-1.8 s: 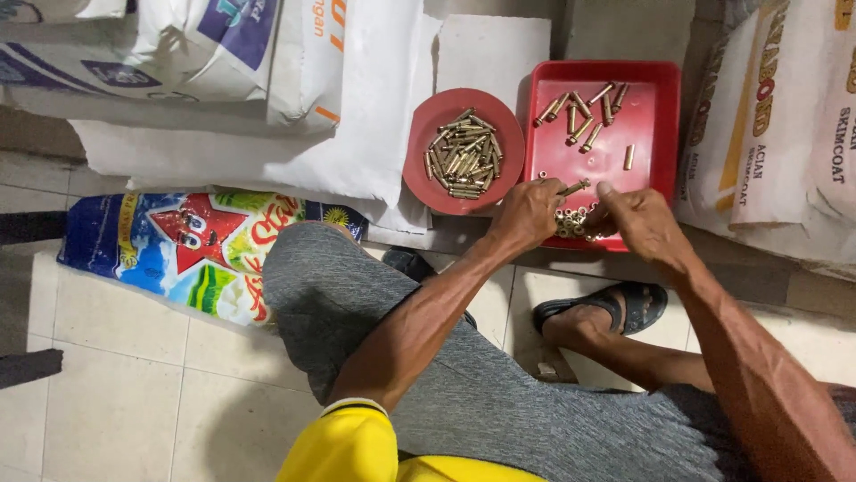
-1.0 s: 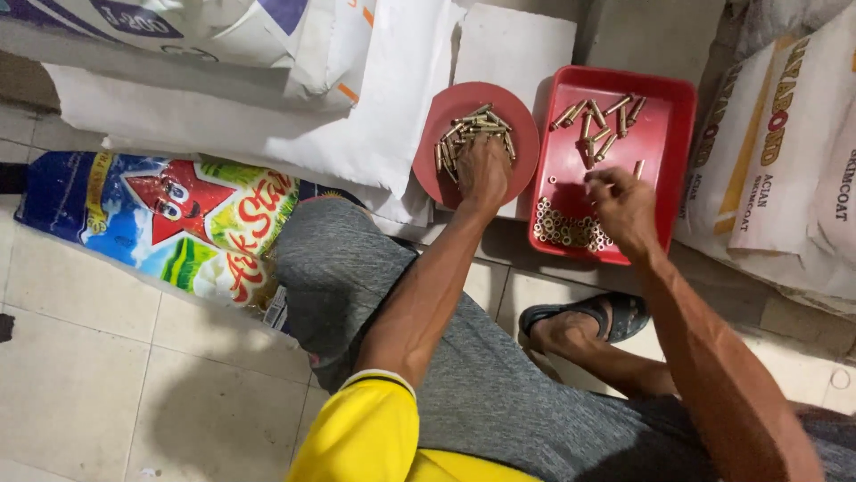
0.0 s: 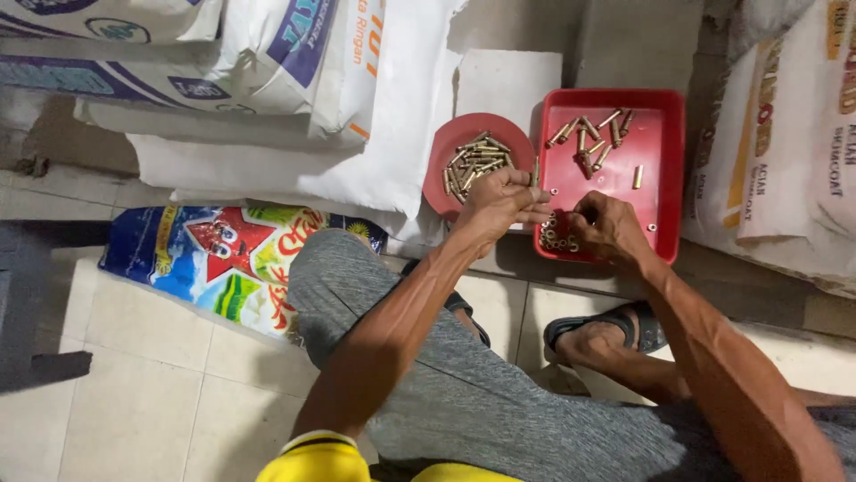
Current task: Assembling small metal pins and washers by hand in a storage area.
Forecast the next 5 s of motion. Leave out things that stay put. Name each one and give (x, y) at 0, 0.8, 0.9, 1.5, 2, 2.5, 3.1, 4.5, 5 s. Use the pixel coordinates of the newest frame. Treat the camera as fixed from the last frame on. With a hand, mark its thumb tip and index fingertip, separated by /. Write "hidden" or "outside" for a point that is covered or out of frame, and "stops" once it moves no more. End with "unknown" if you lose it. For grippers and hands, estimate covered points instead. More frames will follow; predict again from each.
brass anchor pin: (535, 175) (571, 213) (569, 215) (537, 183) (548, 183) (572, 203) (577, 220) (598, 170) (598, 170)
left hand: (536, 192)/(533, 182) (564, 223)/(567, 213) (563, 223)/(567, 216) (539, 191)/(540, 180) (547, 193)/(547, 180) (566, 209)/(575, 199) (570, 227)/(578, 221) (499, 193)/(493, 192) (503, 195)/(500, 201)
right hand: (573, 219)/(575, 212) (583, 205)/(591, 192) (579, 207)/(579, 195) (575, 221)/(573, 211) (563, 211)/(556, 198) (587, 202)/(581, 195) (595, 216)/(602, 233) (602, 210)/(598, 202) (597, 238)/(591, 231)

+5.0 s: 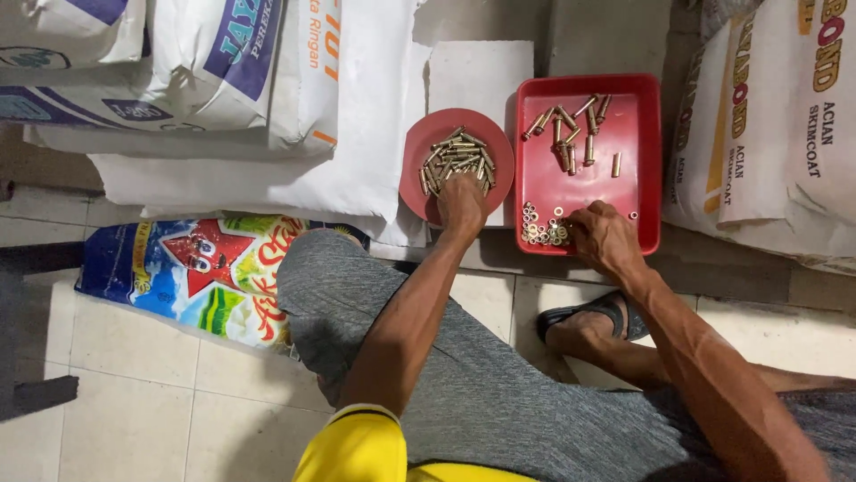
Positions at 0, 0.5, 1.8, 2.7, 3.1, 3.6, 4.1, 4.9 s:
brass anchor pin: hidden (470, 194) (516, 207) (537, 217) (539, 210) (530, 203) (541, 212) (558, 202)
left hand: (480, 190)/(477, 196) (479, 192)/(480, 184) (521, 220)/(515, 214) (539, 230)/(534, 218) (537, 225)/(537, 213) (543, 215)/(537, 205) (538, 225)/(537, 212) (549, 213)/(558, 216)
right hand: (576, 228)/(570, 222) (575, 215)/(582, 210) (552, 222)/(554, 211) (550, 204)/(546, 198) (549, 212)/(552, 196) (568, 231)/(564, 223) (552, 203)/(551, 193) (571, 198)/(582, 201)

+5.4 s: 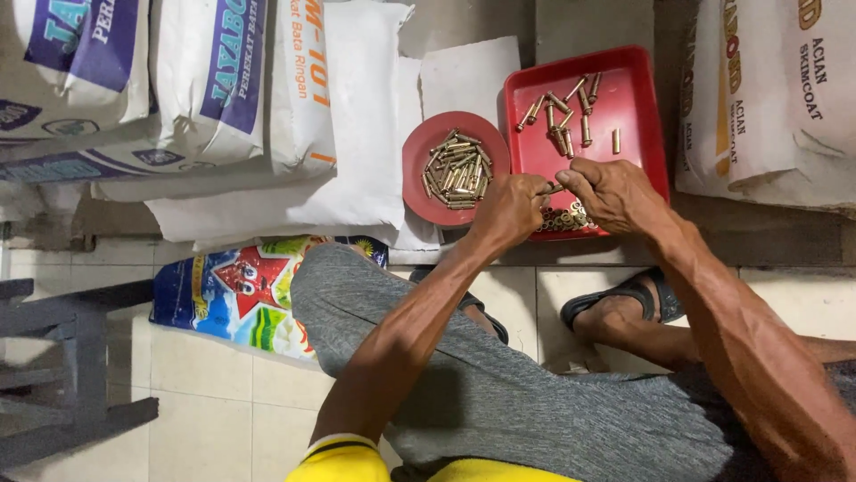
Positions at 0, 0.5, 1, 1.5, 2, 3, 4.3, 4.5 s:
brass anchor pin: (554, 187) (553, 190) (548, 190) (554, 189) (552, 181) (556, 153) (561, 138) (539, 153)
left hand: (539, 199)/(542, 212) (536, 201)/(534, 215) (534, 198)/(531, 210) (533, 197)/(534, 214) (533, 187)/(533, 205) (540, 143)/(536, 138) (481, 162)/(477, 165) (490, 159)/(479, 160)
right hand: (564, 175)/(578, 189) (566, 176)/(577, 206) (561, 186)/(571, 202) (576, 178)/(586, 207) (569, 179)/(571, 177) (573, 156)/(574, 150) (574, 133)/(572, 135) (567, 153)/(565, 160)

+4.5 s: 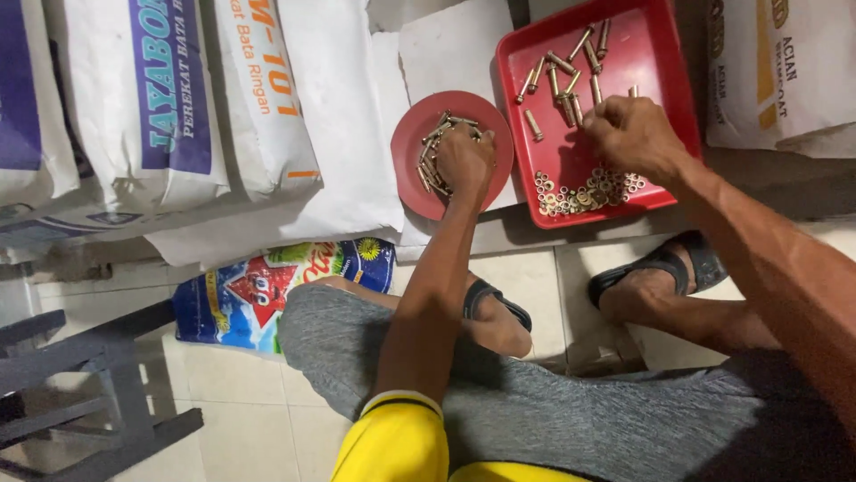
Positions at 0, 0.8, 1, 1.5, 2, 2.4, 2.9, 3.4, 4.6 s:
brass anchor pin: hidden hidden hidden (470, 132) (532, 156) (534, 179) (561, 174) (563, 178) (566, 169)
left hand: (489, 136)/(477, 140) (483, 146)/(480, 141) (486, 154)/(487, 150) (488, 133)/(489, 129) (551, 167)/(549, 170) (543, 197)/(534, 186) (558, 187)/(558, 169) (564, 189)/(565, 165) (556, 181)/(565, 171)
right hand: (576, 125)/(575, 132) (605, 189)/(596, 181) (607, 192)/(598, 176) (619, 165)/(610, 156) (603, 185)/(593, 174) (597, 193)/(605, 179) (581, 161)/(582, 161) (569, 182)/(568, 167) (579, 172)/(571, 160)

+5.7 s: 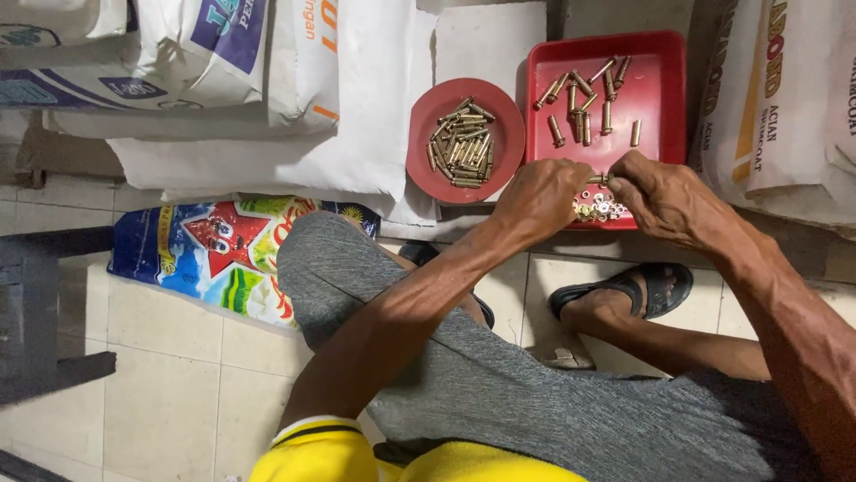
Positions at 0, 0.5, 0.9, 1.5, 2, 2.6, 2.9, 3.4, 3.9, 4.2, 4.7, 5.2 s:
brass anchor pin: (597, 178) (595, 176) (599, 134) (550, 132) stops
brass anchor pin: hidden hidden hidden hidden hidden (480, 140) (526, 143) (601, 133) (554, 174) (553, 185) (563, 182) (566, 181)
left hand: (560, 179)/(575, 192) (565, 177)/(581, 183) (588, 135)/(607, 135) (468, 130)/(474, 130) (457, 143)/(472, 130) (475, 146)/(471, 144) (518, 152)/(512, 144) (584, 139)/(580, 131) (544, 181)/(546, 183) (546, 191)/(552, 190) (559, 195)/(557, 188) (558, 193)/(560, 186)
right hand: (615, 185)/(622, 187) (621, 166)/(603, 196) (669, 109)/(631, 172) (616, 167)/(625, 194) (612, 174)/(618, 199) (608, 195)/(602, 183) (578, 158)/(575, 137) (623, 125)/(622, 123) (608, 180)/(600, 172) (622, 191)/(617, 180) (580, 164)/(593, 160) (574, 176)/(584, 162)

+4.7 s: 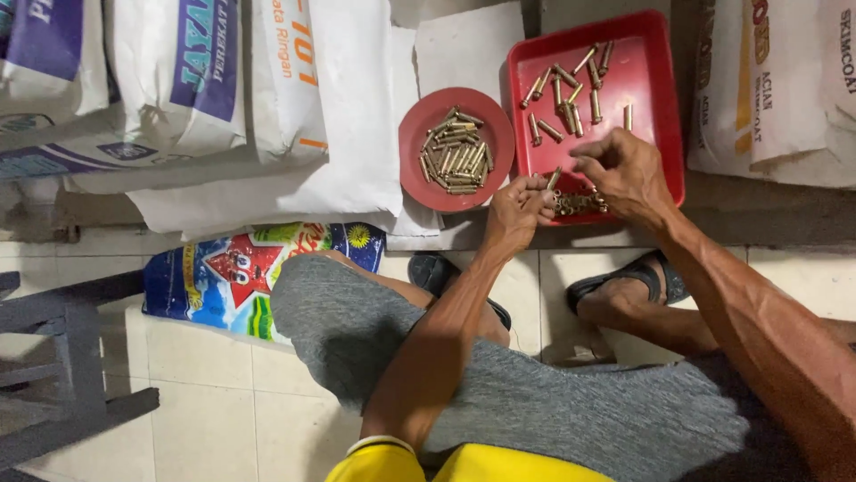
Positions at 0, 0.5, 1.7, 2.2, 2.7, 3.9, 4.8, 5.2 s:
brass anchor pin: (552, 179) (552, 179) (542, 188) (552, 186) (559, 136) (552, 127) stops
brass anchor pin: hidden hidden hidden hidden hidden hidden (562, 161) (574, 176)
left hand: (549, 193)/(547, 186) (546, 191)/(548, 184) (538, 199)/(541, 190) (541, 198)/(549, 189) (547, 144)/(550, 138) (475, 162)/(478, 147) (546, 180)/(552, 153) (572, 190)/(586, 177)
right hand: (565, 159)/(577, 154) (557, 173)/(565, 159) (576, 169)/(570, 152) (568, 176)/(569, 177) (612, 119)/(600, 178) (584, 197)/(566, 189) (561, 169)/(568, 130) (583, 172)/(594, 160)

